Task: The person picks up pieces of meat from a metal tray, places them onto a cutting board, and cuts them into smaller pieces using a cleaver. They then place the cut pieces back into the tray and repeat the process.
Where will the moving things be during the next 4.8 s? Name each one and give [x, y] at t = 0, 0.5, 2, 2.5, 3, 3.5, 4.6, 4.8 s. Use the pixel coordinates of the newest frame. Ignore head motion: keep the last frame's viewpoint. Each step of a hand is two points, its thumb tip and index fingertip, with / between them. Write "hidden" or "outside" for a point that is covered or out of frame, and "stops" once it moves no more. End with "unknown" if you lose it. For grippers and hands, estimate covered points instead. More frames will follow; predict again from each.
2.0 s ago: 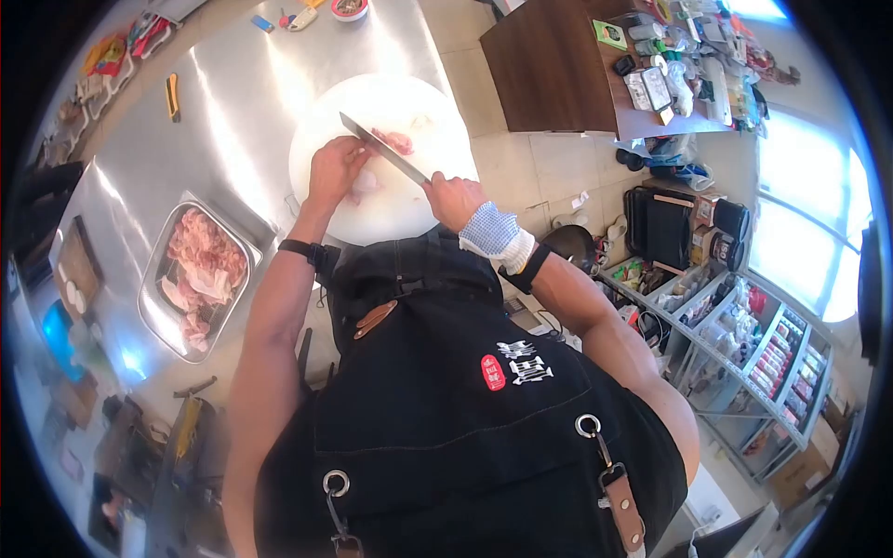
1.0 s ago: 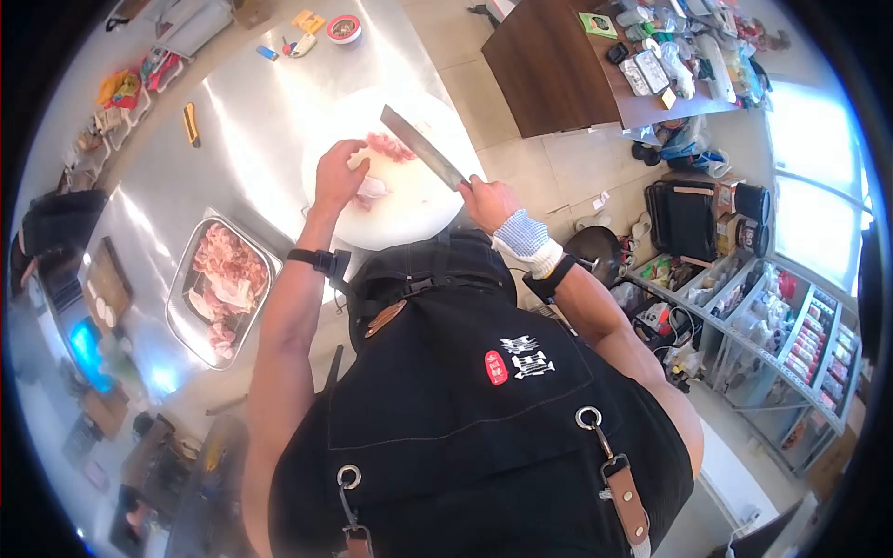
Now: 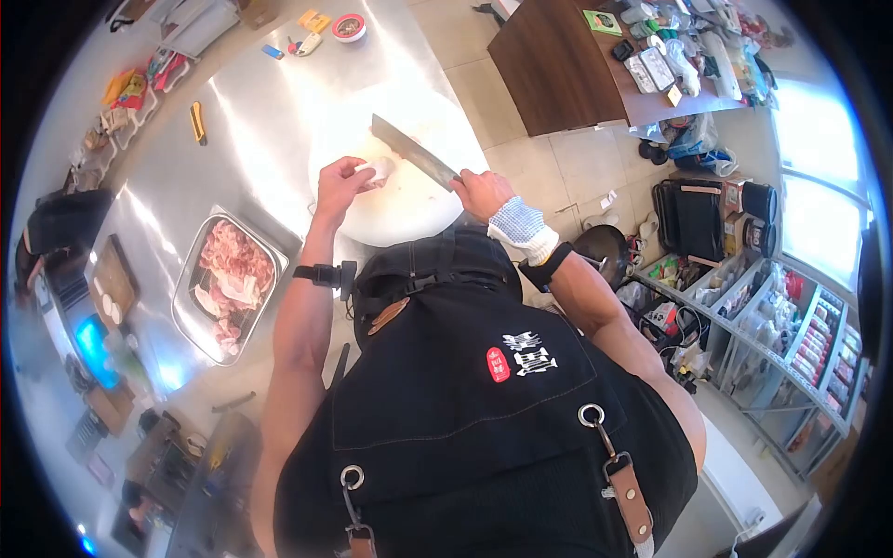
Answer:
steel cleaver: [416, 153] [390, 171] [375, 184] [350, 172] [443, 134] [426, 149] [311, 212] [337, 207]
piece of raw meat with pale skin: [378, 170] [370, 175] [366, 177] [371, 179] [375, 167] [390, 139] [199, 298] [204, 293]
left hand: [372, 172]/[371, 165] [372, 181]/[363, 169] [358, 192]/[351, 180] [371, 207]/[365, 199] [379, 185]/[356, 159] [417, 144]/[389, 123] [221, 312]/[205, 299] [218, 311]/[205, 301]
right hand: [453, 182]/[467, 184] [434, 197]/[450, 196] [413, 209]/[430, 208] [384, 192]/[396, 190] [474, 166]/[489, 174] [450, 169]/[465, 178] [345, 236]/[363, 233] [368, 243]/[382, 247]

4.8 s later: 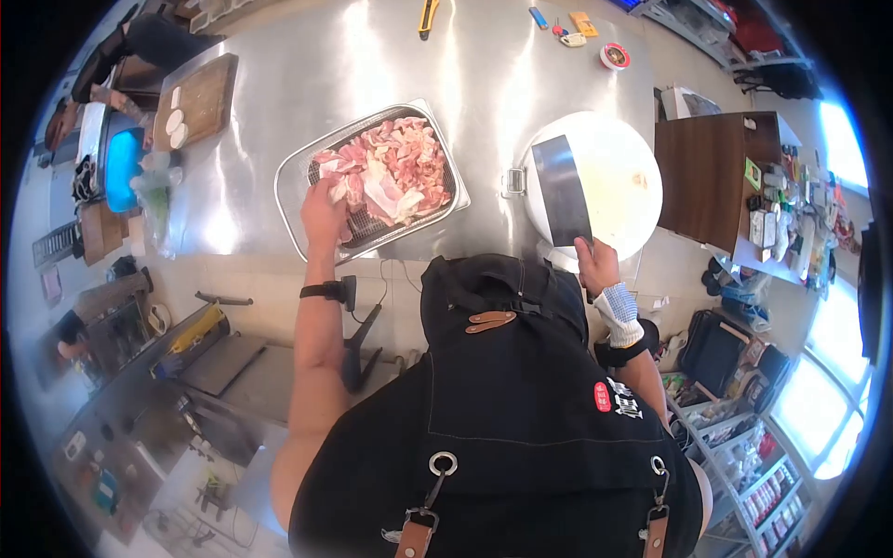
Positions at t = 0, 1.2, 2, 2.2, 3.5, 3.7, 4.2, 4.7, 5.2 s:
steel cleaver: [562, 194] [597, 213] [651, 224] [658, 225] [620, 196] [609, 167] [617, 202] [645, 190] [640, 198]
piece of raw red meat: hidden [317, 210] [615, 178] [608, 189] [604, 193] [606, 193] [591, 202] [597, 201] [589, 194]
left hand: [341, 201]/[333, 181] [305, 220]/[298, 200] [623, 170]/[624, 173] [605, 173]/[605, 179] [611, 199]/[609, 185] [612, 201]/[606, 188] [588, 206]/[585, 197] [615, 196]/[598, 187] [587, 179]/[566, 170]
right hand: [576, 241]/[577, 251] [608, 260]/[608, 264] [655, 265]/[653, 275] [664, 265]/[659, 269] [633, 241]/[634, 246] [621, 213]/[623, 218] [631, 244]/[634, 249] [650, 231]/[652, 238] [650, 240]/[653, 247]

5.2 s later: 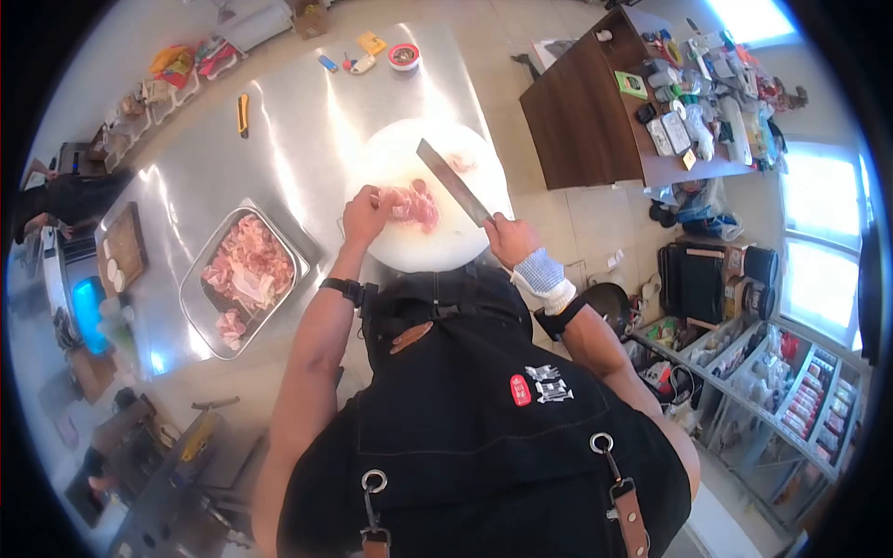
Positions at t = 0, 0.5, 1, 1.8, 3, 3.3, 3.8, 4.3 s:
steel cleaver: [455, 184] [452, 209] [474, 178] [418, 208] [378, 185] [405, 203] [415, 199] [410, 227]
piece of raw red meat: [413, 206] [421, 213] [424, 195] [403, 194] stops
left hand: [397, 195]/[380, 196] [413, 211]/[396, 202] [419, 190]/[415, 186] [396, 207]/[386, 202] [410, 225]/[397, 222] [390, 219]/[375, 212] [383, 209]/[373, 212] [380, 222]/[370, 218]
right hand: [486, 221]/[497, 225] [486, 242]/[497, 243] [504, 222]/[513, 226] [455, 235]/[471, 236] [418, 216]/[427, 217] [441, 230]/[455, 231] [454, 227]/[468, 230] [455, 253]/[467, 247]

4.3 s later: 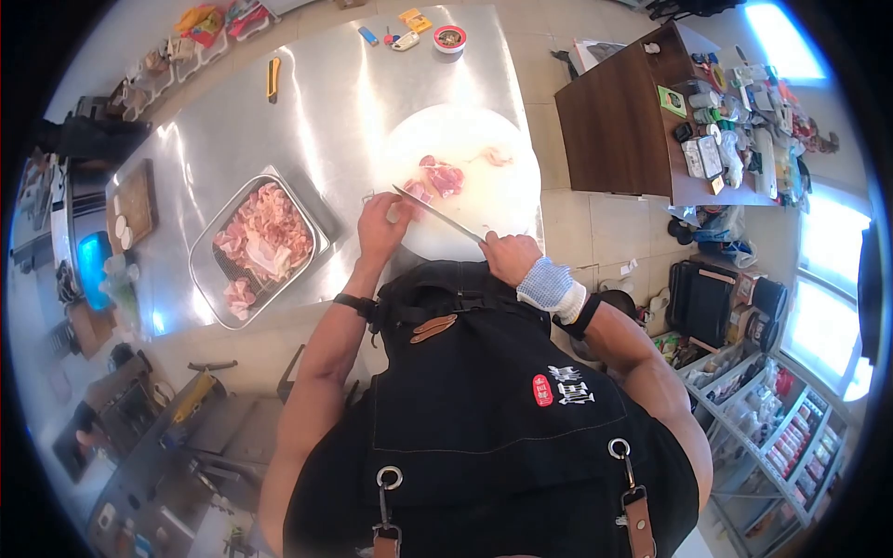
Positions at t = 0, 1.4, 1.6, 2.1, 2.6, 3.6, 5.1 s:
steel cleaver: [441, 216] [421, 197] [406, 186] [427, 178] [431, 210] [410, 199] [478, 185]
fatty meat trimming: [400, 211] [402, 199] [412, 204] [411, 198] [397, 214] [405, 219] [251, 245]
left hand: [410, 207]/[400, 201] [415, 204]/[401, 199] [423, 214]/[410, 207] [422, 199]/[408, 200] [411, 212]/[404, 204] [413, 224]/[404, 220] [259, 241]/[242, 232]
right hand: [484, 248]/[496, 243] [458, 226]/[473, 227] [442, 214]/[457, 214] [464, 209]/[477, 209] [472, 237]/[488, 235] [447, 222]/[463, 224] [509, 225]/[521, 229]

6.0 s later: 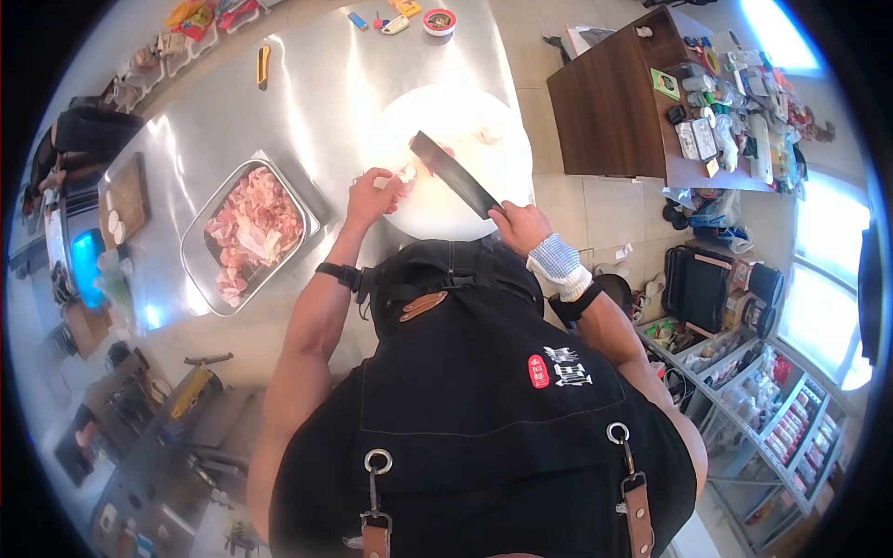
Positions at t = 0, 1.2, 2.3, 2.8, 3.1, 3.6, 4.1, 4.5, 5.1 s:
steel cleaver: [456, 176] [416, 183] [474, 171] [500, 179] [490, 168] [484, 165] [460, 184] [452, 196] [397, 158]
piece of raw red meat: [438, 156] [438, 156] [438, 156] [438, 156] [438, 156] [440, 157] [425, 183] stops
fatty meat trimming: [405, 174] [402, 172] [406, 166] [305, 182] hidden hidden hidden hidden hidden
left hand: [398, 178]/[395, 182] [403, 186]/[397, 176] [406, 192]/[409, 161] [318, 186]/[306, 178] [245, 212]/[229, 202] [438, 164]/[432, 141] [424, 204]/[409, 196] [426, 195]/[425, 187] [427, 190]/[424, 180]
right hand: [493, 213]/[505, 217] [455, 208]/[473, 209] [508, 210]/[519, 214] [526, 219]/[534, 222] [519, 209]/[528, 215] [510, 207]/[521, 216] [497, 219]/[509, 222] [490, 228]/[503, 227] [429, 187]/[439, 186]

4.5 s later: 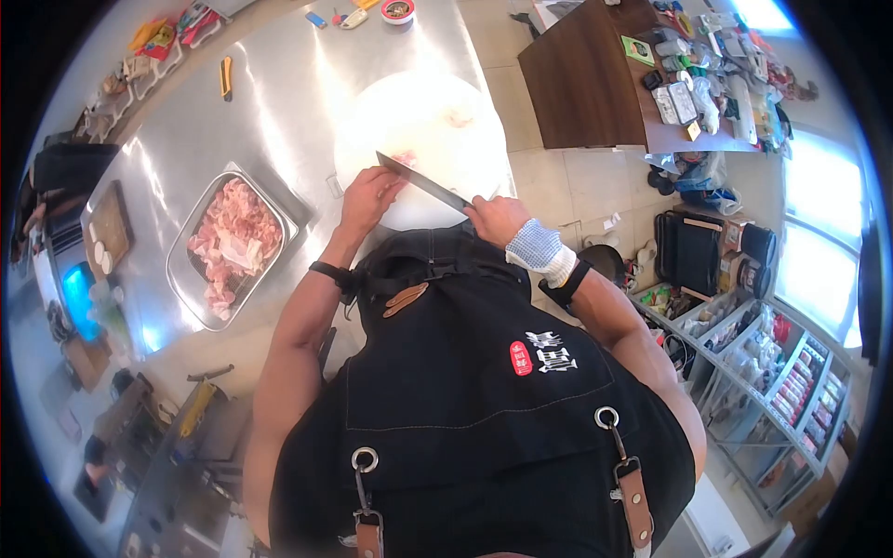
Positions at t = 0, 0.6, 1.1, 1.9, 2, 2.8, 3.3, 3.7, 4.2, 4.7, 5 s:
steel cleaver: [426, 184] [366, 153] [409, 169] [414, 178] [409, 175] [393, 167] [447, 145] [449, 160] [424, 164] [385, 139] [383, 140]
left hand: [399, 186]/[397, 178] [400, 181]/[396, 171] [397, 187]/[383, 187] [388, 176]/[381, 169] [388, 175]/[381, 167] [386, 179]/[386, 170] [385, 161]/[383, 147] [409, 161]/[398, 148] [399, 161]/[394, 156] stops
right hand: [467, 212]/[481, 210] [401, 177]/[412, 175] [447, 193]/[462, 193] [456, 202]/[469, 201] [453, 201]/[467, 199] [433, 193]/[447, 192] [478, 183]/[491, 190] [482, 195]/[493, 202] [463, 194]/[478, 195] [418, 164]/[434, 168] [417, 166]/[432, 171]

